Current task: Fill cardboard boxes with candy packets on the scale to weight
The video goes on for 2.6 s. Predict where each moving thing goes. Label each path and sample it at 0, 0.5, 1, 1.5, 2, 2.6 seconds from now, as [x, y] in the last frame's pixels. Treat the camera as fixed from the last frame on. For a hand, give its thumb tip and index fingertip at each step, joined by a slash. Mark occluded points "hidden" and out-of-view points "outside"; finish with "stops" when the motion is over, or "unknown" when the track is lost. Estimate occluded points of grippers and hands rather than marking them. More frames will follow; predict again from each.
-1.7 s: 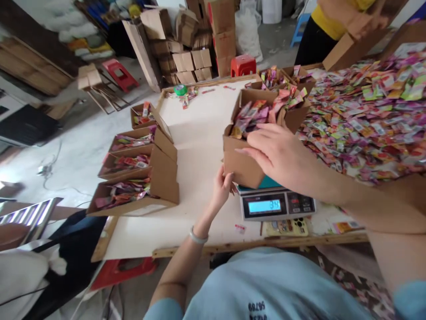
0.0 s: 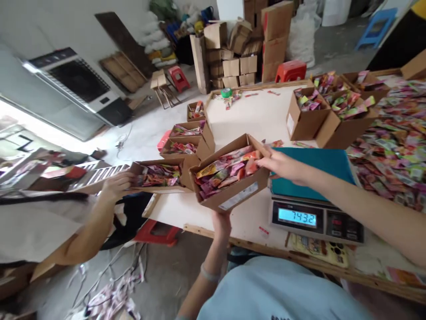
small bunch of candy packets: hidden hidden hidden hidden outside [348, 146]

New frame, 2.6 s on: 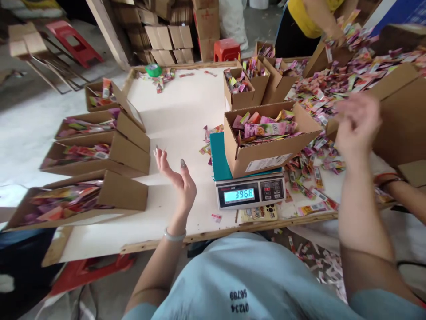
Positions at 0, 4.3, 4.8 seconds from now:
bunch of pink and green candy packets: hidden [271, 107] [259, 108]
left hand: [182, 165]/[163, 151] [222, 157]/[194, 125] [255, 151]/[235, 107]
right hand: [341, 119]/[342, 93] [312, 107]/[322, 91] [264, 125]/[256, 126]

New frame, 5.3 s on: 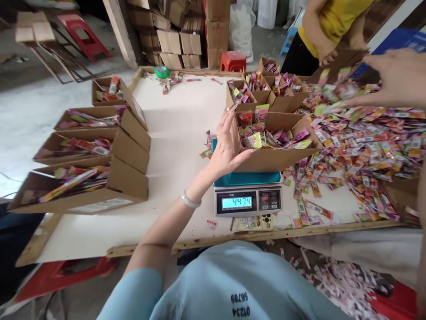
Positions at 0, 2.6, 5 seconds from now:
cardboard candy box with white label: [273, 142] [246, 149] [92, 196]
left hand: [252, 156]/[233, 110] [220, 186]/[202, 155] [185, 130]/[188, 129]
right hand: [330, 99]/[339, 86] [255, 134]/[251, 133] [282, 158]/[297, 155]

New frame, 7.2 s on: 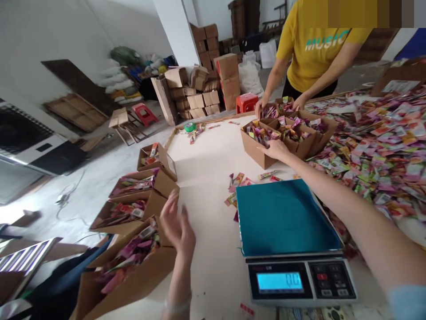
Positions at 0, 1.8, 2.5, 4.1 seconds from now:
open cardboard candy box: [261, 144] [291, 202] [289, 206] [120, 247]
left hand: [188, 200]/[186, 188] [210, 216]/[214, 190] [230, 200]/[238, 175] [225, 205]/[225, 182]
right hand: [256, 149]/[267, 150] [342, 183]/[352, 171] [253, 208]/[250, 183] [361, 142]/[372, 138]

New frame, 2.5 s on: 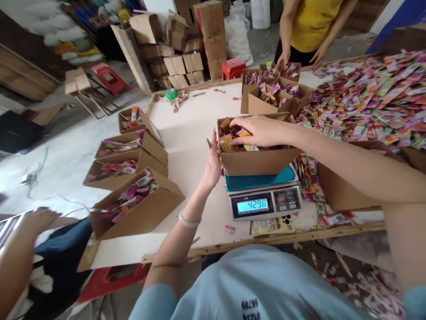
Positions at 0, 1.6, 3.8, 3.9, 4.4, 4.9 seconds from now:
open cardboard candy box: [256, 147] [113, 197] stops
open cardboard candy box: [268, 100] [268, 100] [270, 109] [271, 106] [262, 91] [251, 139]
left hand: [209, 139]/[217, 127] [207, 150]/[207, 137] [191, 135]/[181, 129] [207, 125]/[203, 122] [228, 101]/[235, 108] [212, 147]/[215, 142]
right hand: [229, 146]/[227, 132] [313, 96]/[323, 97] [279, 115]/[281, 121] [281, 117]/[283, 124] [283, 107]/[289, 114] [276, 141]/[280, 127]

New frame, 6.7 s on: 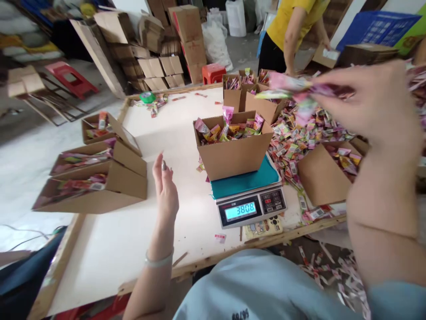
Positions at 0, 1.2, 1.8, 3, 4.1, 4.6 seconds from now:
open cardboard candy box: [233, 145] [233, 145] [233, 145] [233, 145] [223, 152] hidden
handful of colorful candy packets: [293, 91] [233, 128] [233, 128] hidden hidden hidden
left hand: [164, 167]/[161, 154] [159, 177]/[159, 169] [149, 184]/[149, 176] [135, 195]/[137, 185] [192, 172]/[195, 163] unknown
right hand: [305, 99]/[296, 96] [295, 151]/[293, 156] [283, 156]/[289, 151] [259, 130]/[260, 119] [238, 128]/[232, 120] unknown

